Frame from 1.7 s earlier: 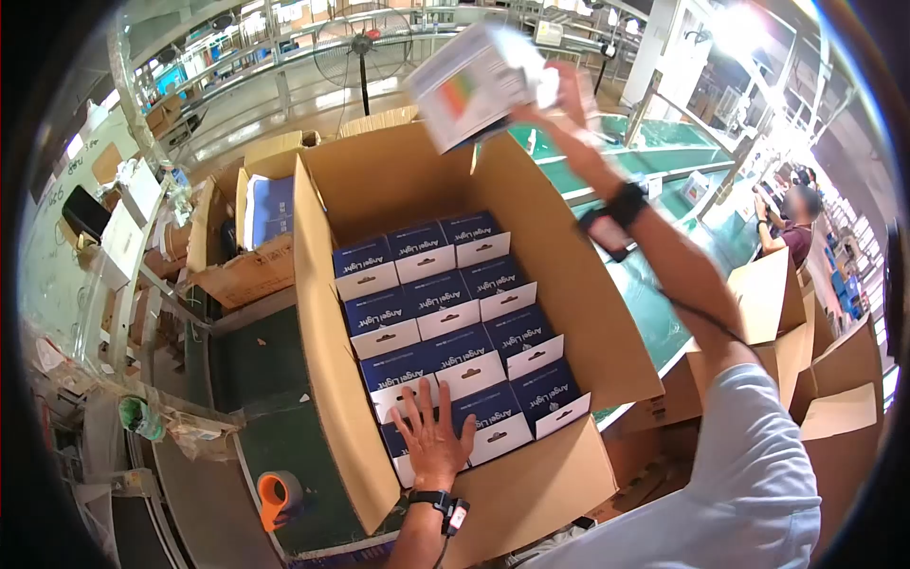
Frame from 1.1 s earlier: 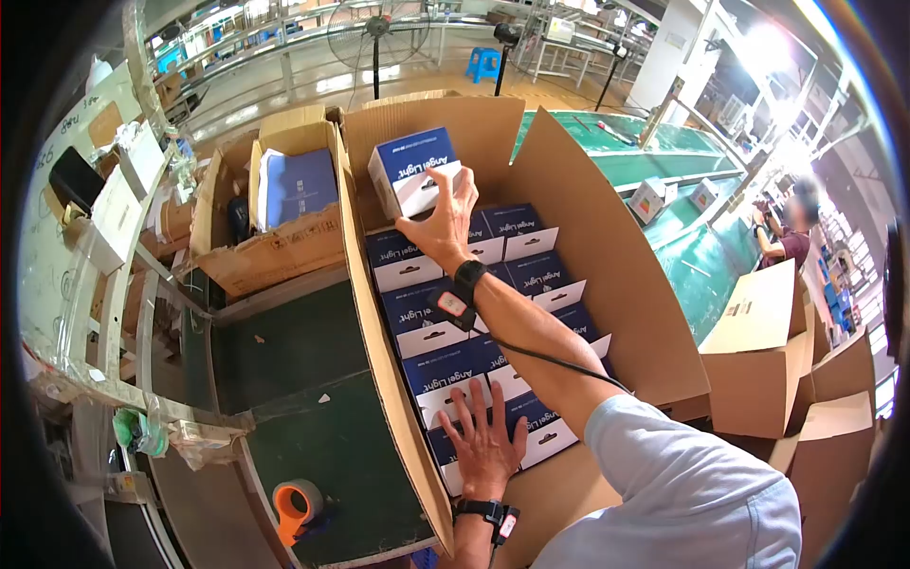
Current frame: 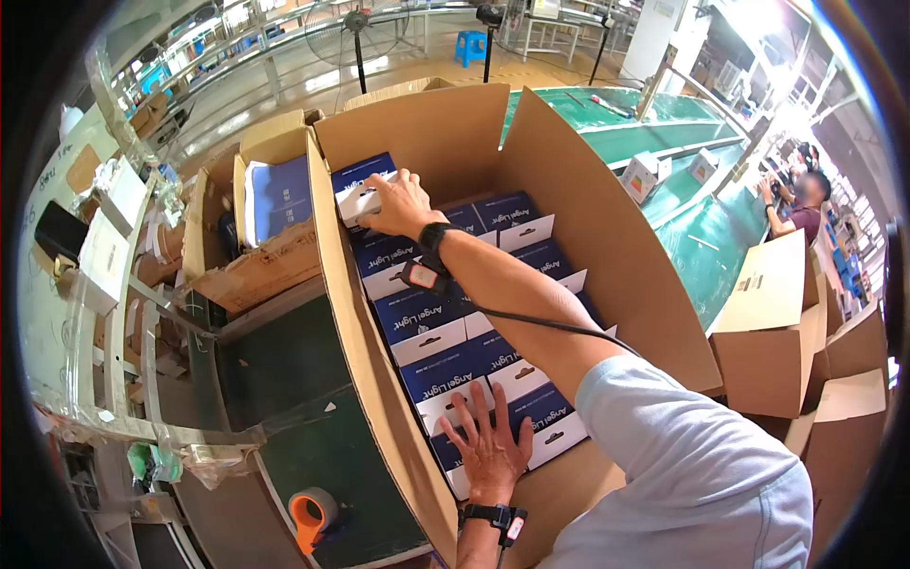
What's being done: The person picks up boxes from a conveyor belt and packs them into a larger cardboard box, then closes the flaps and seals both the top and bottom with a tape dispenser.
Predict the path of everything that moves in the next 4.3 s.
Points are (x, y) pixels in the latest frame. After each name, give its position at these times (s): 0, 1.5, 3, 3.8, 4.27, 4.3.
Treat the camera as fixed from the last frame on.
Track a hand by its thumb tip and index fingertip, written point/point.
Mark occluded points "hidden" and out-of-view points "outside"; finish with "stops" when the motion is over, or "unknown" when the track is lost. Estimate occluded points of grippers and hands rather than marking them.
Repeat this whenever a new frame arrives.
blue and white Angel Light box: (365, 191) (377, 213) stops
blue and white Angel Light box: (644, 176) (674, 180) (666, 49) (457, 166) (432, 170) (433, 171)
left hand: (526, 424)/(494, 388) (522, 424)/(489, 390) (526, 427)/(495, 393) (542, 434)/(495, 394) stops
right hand: (362, 225)/(366, 184) (659, 182)/(664, 155) (694, 87)/(701, 61) (445, 201)/(475, 156) (417, 201)/(439, 166) (416, 204)/(438, 169)

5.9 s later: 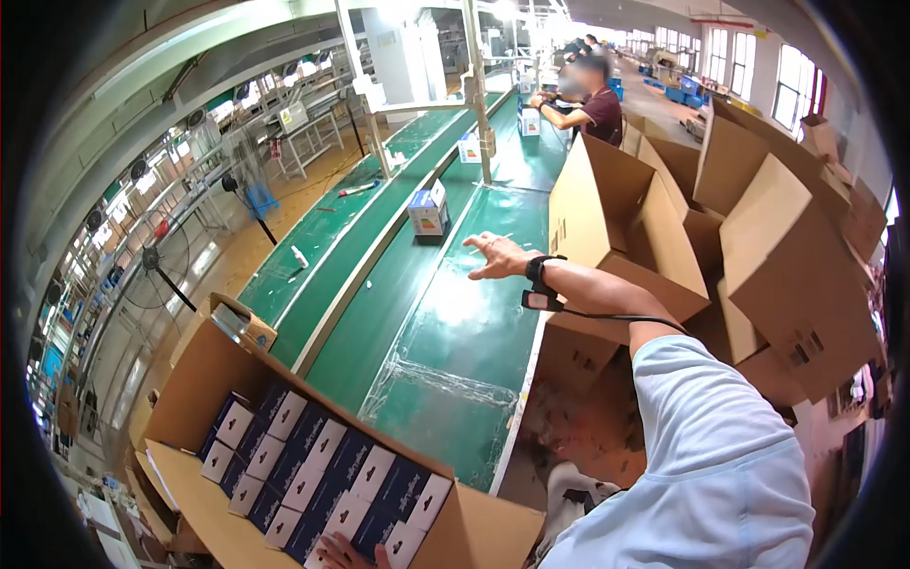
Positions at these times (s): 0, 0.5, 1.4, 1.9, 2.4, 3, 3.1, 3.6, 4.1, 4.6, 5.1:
blue and white Angel Light box: (428, 212) (428, 212) (404, 249) (198, 298) (193, 389) (227, 384) (224, 384) (245, 383) (252, 381) (326, 516) (326, 516)
large cardboard carton: (313, 469) (313, 469) (313, 469) (313, 469) (313, 469) (313, 469) (313, 469) (313, 469) (313, 469) (313, 469) (326, 494)

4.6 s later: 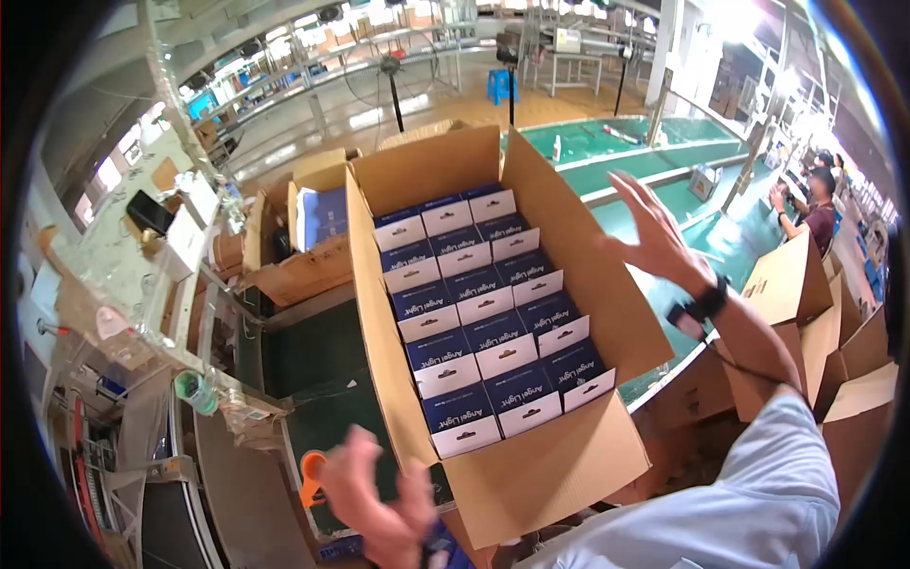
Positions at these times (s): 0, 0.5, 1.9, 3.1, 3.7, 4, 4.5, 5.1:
large cardboard carton: (491, 327) (491, 331) (548, 391) (567, 371) (600, 352) (561, 363) (544, 366) (544, 357)
left hand: (417, 460)/(372, 432) (409, 423)/(399, 419) outside (480, 459)/(461, 394) (473, 461)/(459, 394) (474, 460)/(461, 395) (490, 467)/(476, 413) (493, 464)/(491, 405)
right hand: (599, 247)/(605, 184) (607, 319)/(612, 302) (540, 413)/(495, 346) (655, 329)/(648, 292) (751, 277)/(720, 295) (626, 366)/(608, 343) (677, 453)/(612, 416) (665, 442)/(629, 412)

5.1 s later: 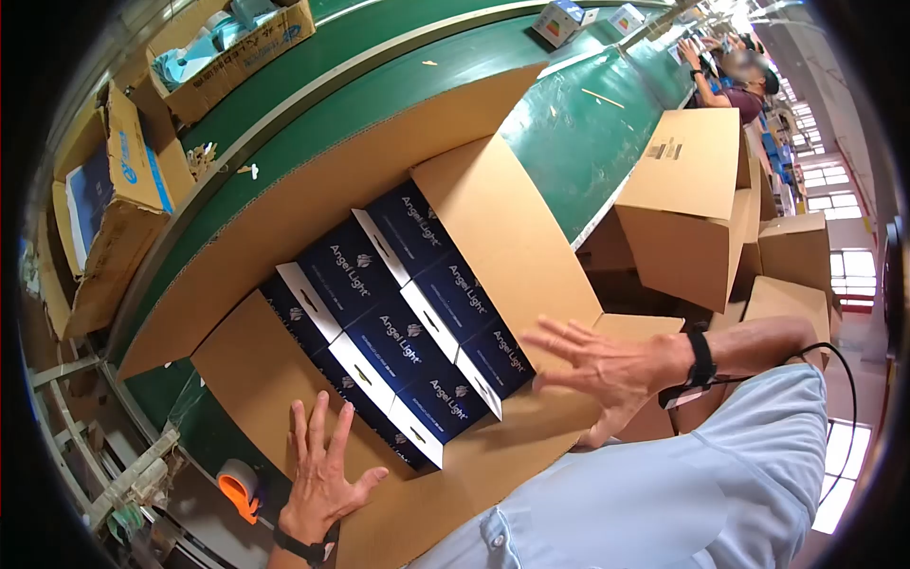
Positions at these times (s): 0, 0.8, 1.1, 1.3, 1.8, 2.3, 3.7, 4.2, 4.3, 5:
large cardboard carton: (395, 327) (391, 318) (405, 310) (397, 313) (411, 306) (394, 301) (380, 315) (378, 300) (380, 301) (390, 344)
left hand: (384, 476)/(349, 408) (379, 448)/(361, 387) (385, 442)/(357, 376) (396, 436)/(356, 372) (390, 434)/(377, 366) (429, 423)/(465, 397) (424, 423)/(411, 381) (396, 368)/(368, 269) (393, 366)/(364, 273) (412, 422)/(422, 390)
right hand: (586, 440)/(532, 386) (515, 371)/(493, 313) (506, 366)/(484, 302) (504, 368)/(487, 301) (505, 365)/(492, 296) (500, 364)/(487, 296) (401, 346)/(384, 261) (393, 343)/(371, 280) (397, 342)/(372, 287) (470, 349)/(398, 290)

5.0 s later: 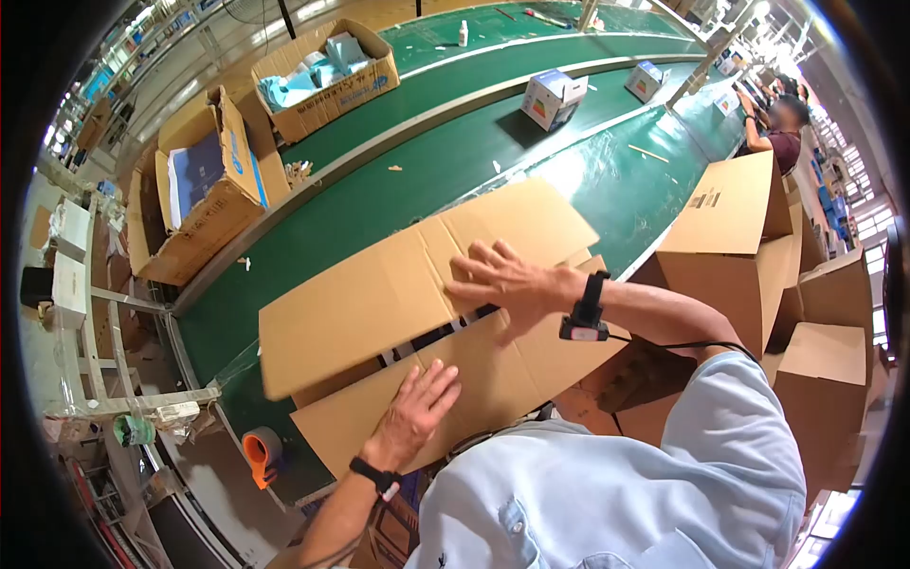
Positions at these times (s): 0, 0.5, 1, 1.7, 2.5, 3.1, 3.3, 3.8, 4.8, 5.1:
large cardboard carton: (434, 327) (440, 334) (417, 361) (356, 400) (346, 408) (345, 418) (357, 408) (358, 406) (383, 382) (391, 389)
orange and blue tape dispenser: (262, 455) (262, 455) (262, 455) (262, 455) (244, 473) (305, 442) (316, 429) (333, 423) (302, 444) (302, 443)
left hand: (440, 410)/(454, 377) (408, 386)/(388, 348) (355, 418)/(344, 392) (295, 430)/(268, 414) (298, 430)/(289, 419) (288, 435)/(263, 411) (292, 430)/(264, 410) (300, 431)/(315, 424) (292, 430)/(295, 431) (286, 431)/(293, 431)
right hand: (498, 341)/(446, 281) (413, 235)/(413, 206) (355, 296)/(380, 269) (268, 394)/(241, 367) (237, 460)/(228, 467) (334, 458)/(291, 437) (347, 438)/(303, 428) (373, 424)/(319, 422) (333, 451)/(294, 438) (334, 453)/(294, 442)

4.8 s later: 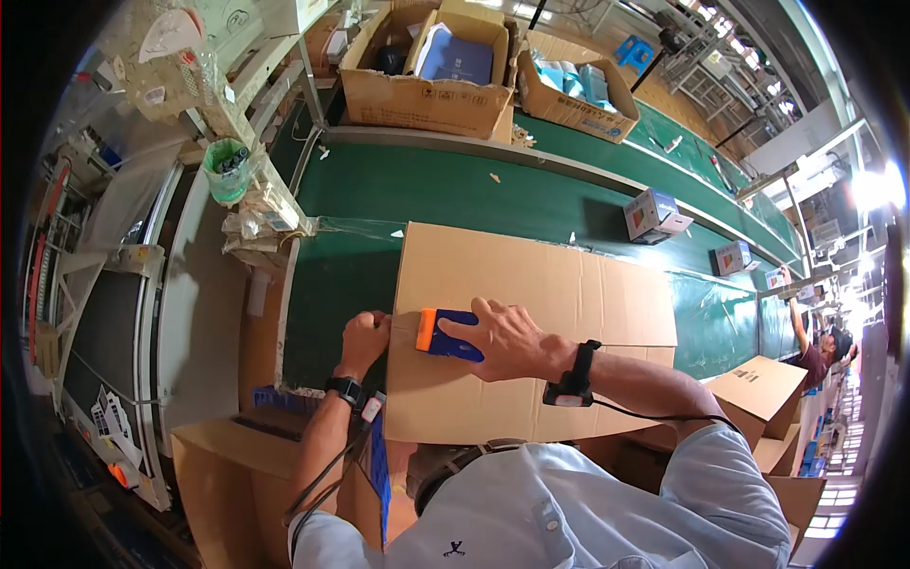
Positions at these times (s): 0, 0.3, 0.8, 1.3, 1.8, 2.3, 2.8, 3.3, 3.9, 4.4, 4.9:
large cardboard carton: (529, 336) (531, 345) (535, 338) (567, 342) (610, 337) (580, 331) (576, 343) (458, 377) (527, 340) (515, 390) outside
orange and blue tape dispenser: (452, 334) (450, 334) (501, 345) (689, 348) (689, 348) (702, 301) (575, 241) (305, 284) (315, 293) (315, 293) hidden
left hand: (385, 319)/(381, 321) (401, 315)/(398, 320) (389, 304)/(378, 292) (494, 337)/(498, 289) (661, 373)/(690, 324) (668, 390)/(649, 365) (565, 359)/(558, 337) (424, 368)/(389, 359) (437, 369)/(409, 382) (485, 548)/(422, 535) outside
right hand: (473, 361)/(443, 324) (471, 363)/(437, 328) (530, 373)/(503, 341) (697, 363)/(686, 344) (694, 363)/(693, 345) (705, 318)/(702, 299) (604, 263)/(598, 241) (335, 291)/(320, 287) (666, 289)/(679, 280) (677, 279)/(671, 259) (467, 449)/(416, 298)

